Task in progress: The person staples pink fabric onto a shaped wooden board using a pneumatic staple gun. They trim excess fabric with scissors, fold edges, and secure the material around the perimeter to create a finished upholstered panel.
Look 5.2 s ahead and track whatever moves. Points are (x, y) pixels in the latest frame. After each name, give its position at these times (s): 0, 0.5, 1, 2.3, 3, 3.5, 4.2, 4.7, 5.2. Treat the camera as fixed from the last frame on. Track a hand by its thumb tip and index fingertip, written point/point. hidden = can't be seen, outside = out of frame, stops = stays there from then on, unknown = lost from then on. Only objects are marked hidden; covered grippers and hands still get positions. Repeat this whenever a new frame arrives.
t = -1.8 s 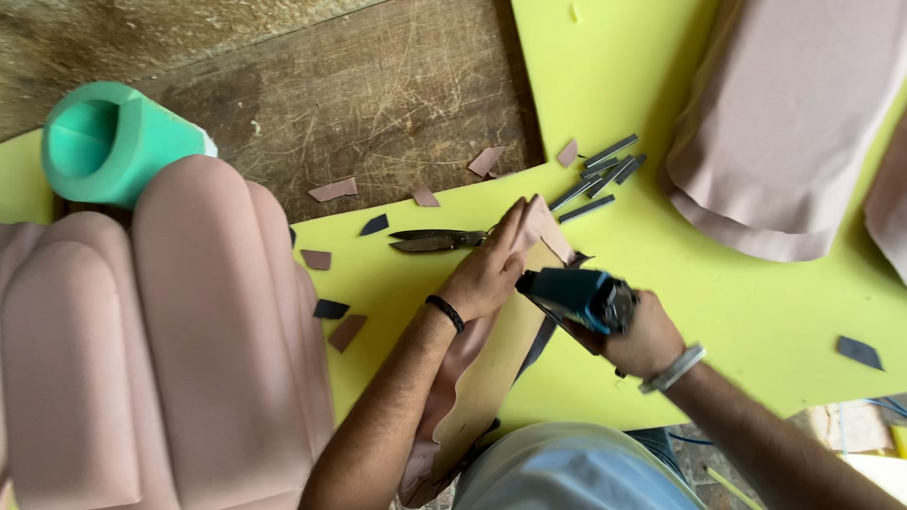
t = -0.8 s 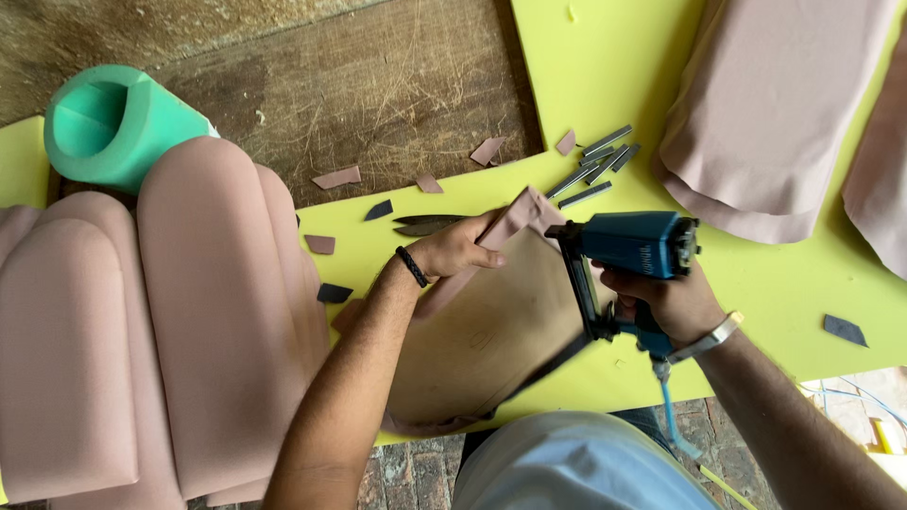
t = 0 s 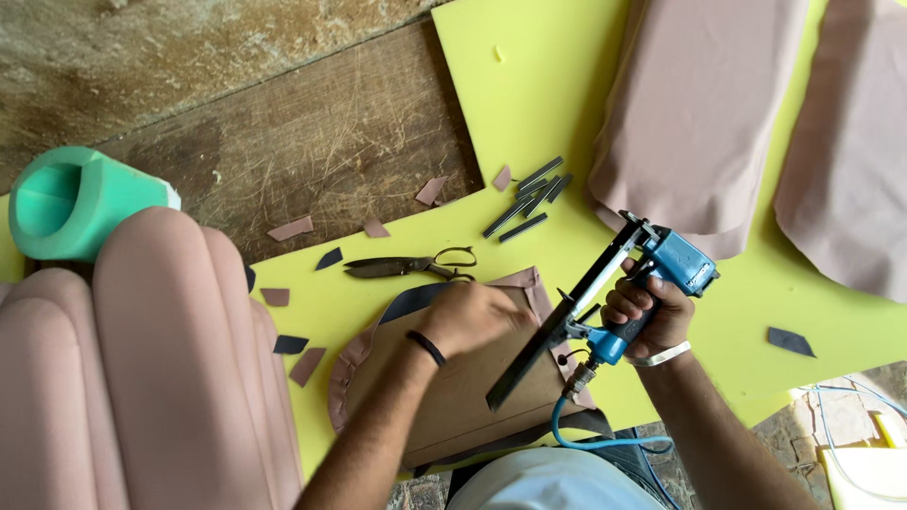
blue pneumatic staple gun: (635, 286) (645, 275) (632, 272) (572, 259) (545, 257) (606, 289) (569, 330) (563, 312) (575, 274)
wooden board with pink fabric: (461, 375) (461, 375) (461, 375) (461, 375) (471, 373) (470, 385) (468, 356) stops
strip of metal staples: hidden (509, 217) (594, 248) hidden hidden hidden hidden hidden hidden
left hand: (526, 326)/(513, 322) (497, 235)/(493, 220) (579, 255)/(585, 247) (470, 272)/(494, 273) (488, 262)/(488, 275) (408, 363)/(392, 347) (459, 247)/(502, 223) (503, 270)/(493, 218) (498, 287)/(497, 218)
right hand: (653, 280)/(627, 266) (673, 271)/(655, 266) (657, 263)/(637, 260) (579, 250)/(556, 237) (536, 254)/(527, 254) (591, 307)/(605, 310) (565, 365)/(571, 341) (564, 339)/(568, 301) (571, 309)/(579, 277)

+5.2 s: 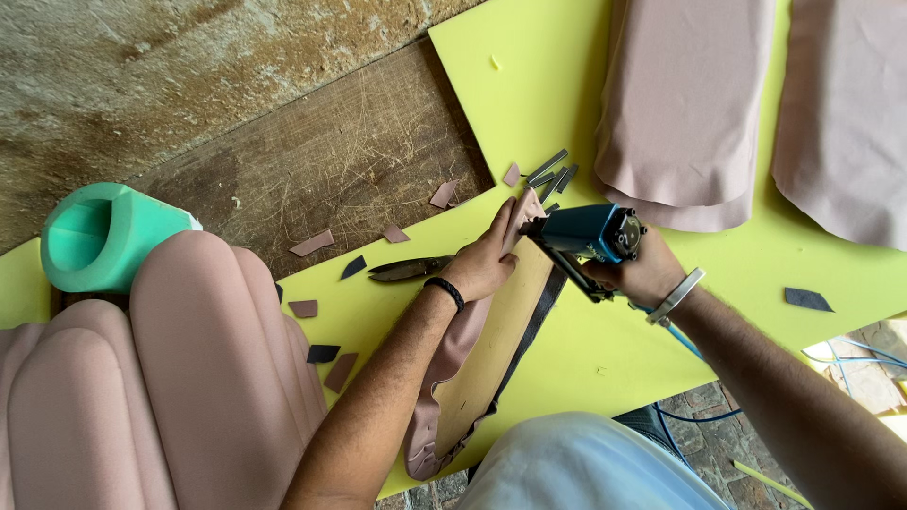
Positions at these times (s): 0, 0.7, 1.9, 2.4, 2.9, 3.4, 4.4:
blue pneumatic staple gun: (585, 239) (539, 325) (516, 375) (531, 331) (503, 359) (594, 315) (551, 345)
wooden board with pink fabric: (489, 337) (487, 332) (486, 326) (481, 330) (486, 319) (482, 303) (451, 294)
left hand: (512, 263)/(504, 199) (490, 283)/(481, 233) (440, 320)/(454, 281) (462, 339)/(455, 274) (464, 355)/(453, 274) (429, 388)/(410, 339) (413, 380)/(387, 351)
right hand: (585, 272)/(589, 243) (547, 352)/(552, 341) (524, 394)/(536, 386) (523, 352)/(527, 325) (502, 385)/(511, 368) (572, 348)/(584, 292) (424, 369)/(427, 370)

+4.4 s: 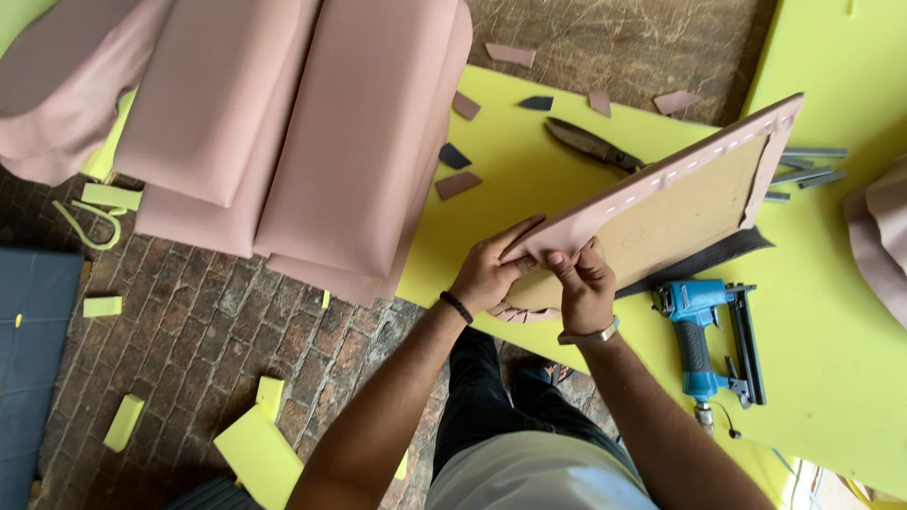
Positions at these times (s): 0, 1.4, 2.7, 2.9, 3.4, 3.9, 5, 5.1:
blue pneumatic staple gun: (706, 334) (600, 327) (640, 304) (622, 313) (679, 304) (744, 356) stops
wooden board with pink fabric: (652, 213) (662, 229) (666, 235) (667, 235) (637, 230) (600, 231) (644, 198) (640, 197)
left hand: (541, 259)/(541, 216) (547, 270)/(545, 227) (569, 267)/(597, 203) (564, 278)/(598, 204) (538, 276)/(557, 216) (531, 318)/(528, 315) (502, 203)/(529, 173) (501, 205)/(529, 175)
right hand: (553, 258)/(552, 262) (586, 361)/(593, 354) (615, 332)/(629, 319) (607, 340)/(621, 330) (655, 328)/(679, 317) (656, 248)/(681, 215) (533, 183)/(532, 172) (534, 179)/(534, 171)

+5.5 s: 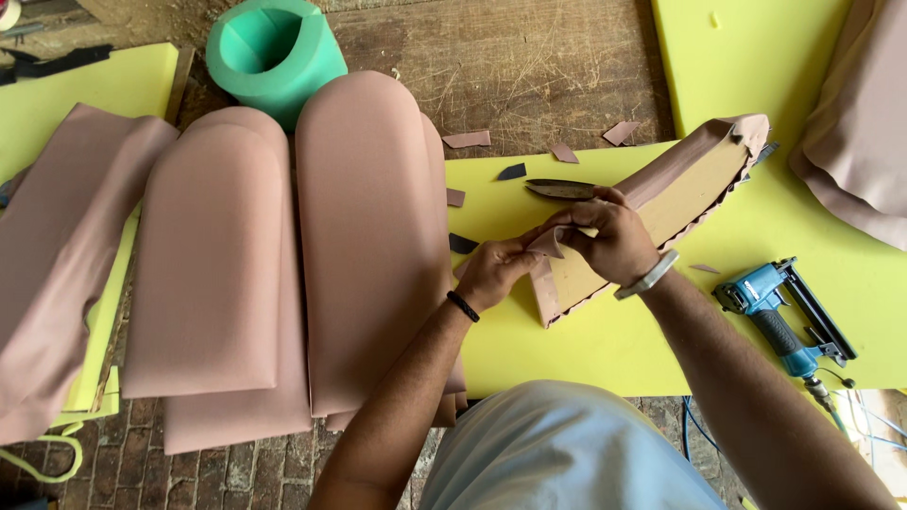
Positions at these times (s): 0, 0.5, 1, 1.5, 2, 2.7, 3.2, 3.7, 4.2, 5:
blue pneumatic staple gun: (779, 315) (779, 315) (779, 315) (779, 315) (779, 304) (586, 301) (582, 297) (740, 288) (818, 303) (818, 303)
wooden board with pink fabric: (655, 215) (642, 212) (642, 207) (641, 212) (647, 215) (647, 212) (642, 213) (671, 219) (680, 263) (647, 247)
left hand: (536, 255)/(545, 253) (523, 250)/(536, 227) (521, 243)/(534, 223) (530, 246)/(529, 228) (546, 259)/(537, 223) (542, 266)/(526, 228) (539, 274)/(525, 232) (582, 246)/(576, 223) (756, 155)/(771, 162) (710, 148)/(719, 148)
right hand: (559, 238)/(553, 226) (555, 234)/(534, 255) (543, 246)/(533, 252) (537, 266)/(528, 263) (716, 319)/(789, 282) (576, 331)/(583, 314) (568, 327)/(582, 326) (705, 307)/(738, 281) (787, 218)/(754, 218) (716, 190)/(711, 202)

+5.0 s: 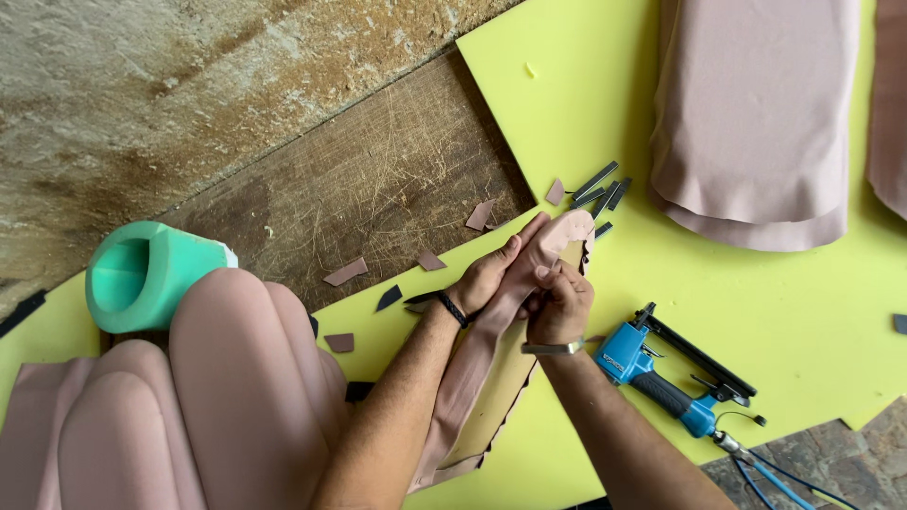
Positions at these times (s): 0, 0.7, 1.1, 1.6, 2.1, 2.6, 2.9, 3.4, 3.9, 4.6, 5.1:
blue pneumatic staple gun: (666, 377) (666, 377) (666, 377) (655, 338) (621, 291) (595, 372) (590, 343) (668, 343) (674, 367) (662, 326) (640, 309)
wooden board with pink fabric: (496, 354) (487, 348) (509, 347) (531, 365) (529, 362) (529, 376) (521, 363) (541, 383) (550, 391) (540, 375) (536, 367)
left hand: (515, 237)/(542, 217) (531, 244)/(536, 202) (549, 240)/(543, 199) (549, 260)/(541, 225) (543, 273)/(534, 228) (503, 290)/(520, 256) (525, 310)/(497, 258) (518, 326)/(533, 291) (531, 337)/(548, 294) (547, 337)/(534, 265) (536, 339)/(520, 275)
right hand: (545, 269)/(545, 282) (540, 247)/(532, 254) (559, 272)/(551, 284) (657, 365)/(673, 328) (611, 324)/(618, 320) (610, 403)/(616, 389) (612, 378)/(625, 366) (611, 353)/(625, 320) (599, 323)/(579, 335) (637, 361)/(667, 311) (635, 337)/(636, 309)

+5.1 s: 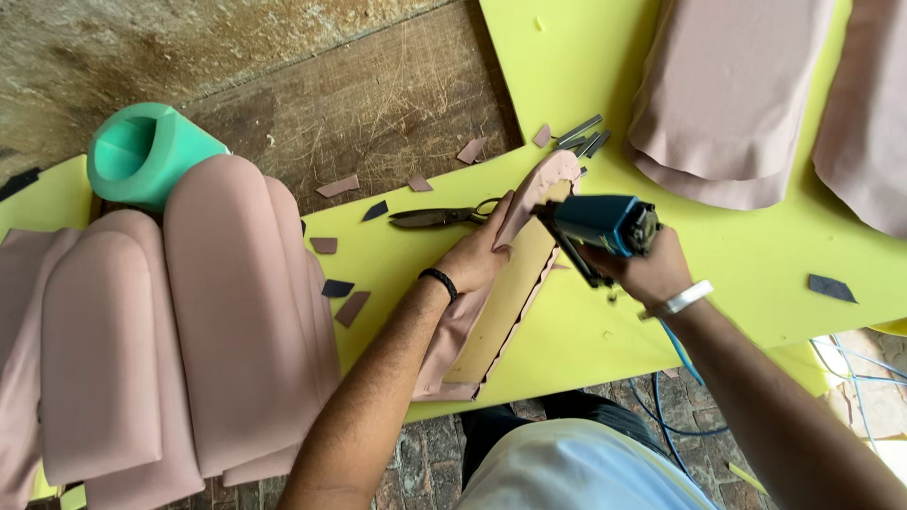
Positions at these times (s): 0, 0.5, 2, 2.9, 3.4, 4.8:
blue pneumatic staple gun: (595, 231) (584, 233) (531, 283) (501, 370) (500, 336) (488, 363)
wooden board with pink fabric: (499, 283) (498, 284) (493, 276) (494, 270) (491, 270) (475, 277)
left hand: (503, 257)/(499, 202) (503, 259)/(500, 195) (470, 300)/(462, 231) (447, 333)/(440, 279) (447, 340)/(430, 274) (397, 302)/(436, 286)
right hand: (586, 254)/(593, 234) (568, 260)/(577, 232) (520, 309)/(536, 293) (502, 396)/(511, 378) (491, 360)/(507, 342) (488, 388)/(503, 370)

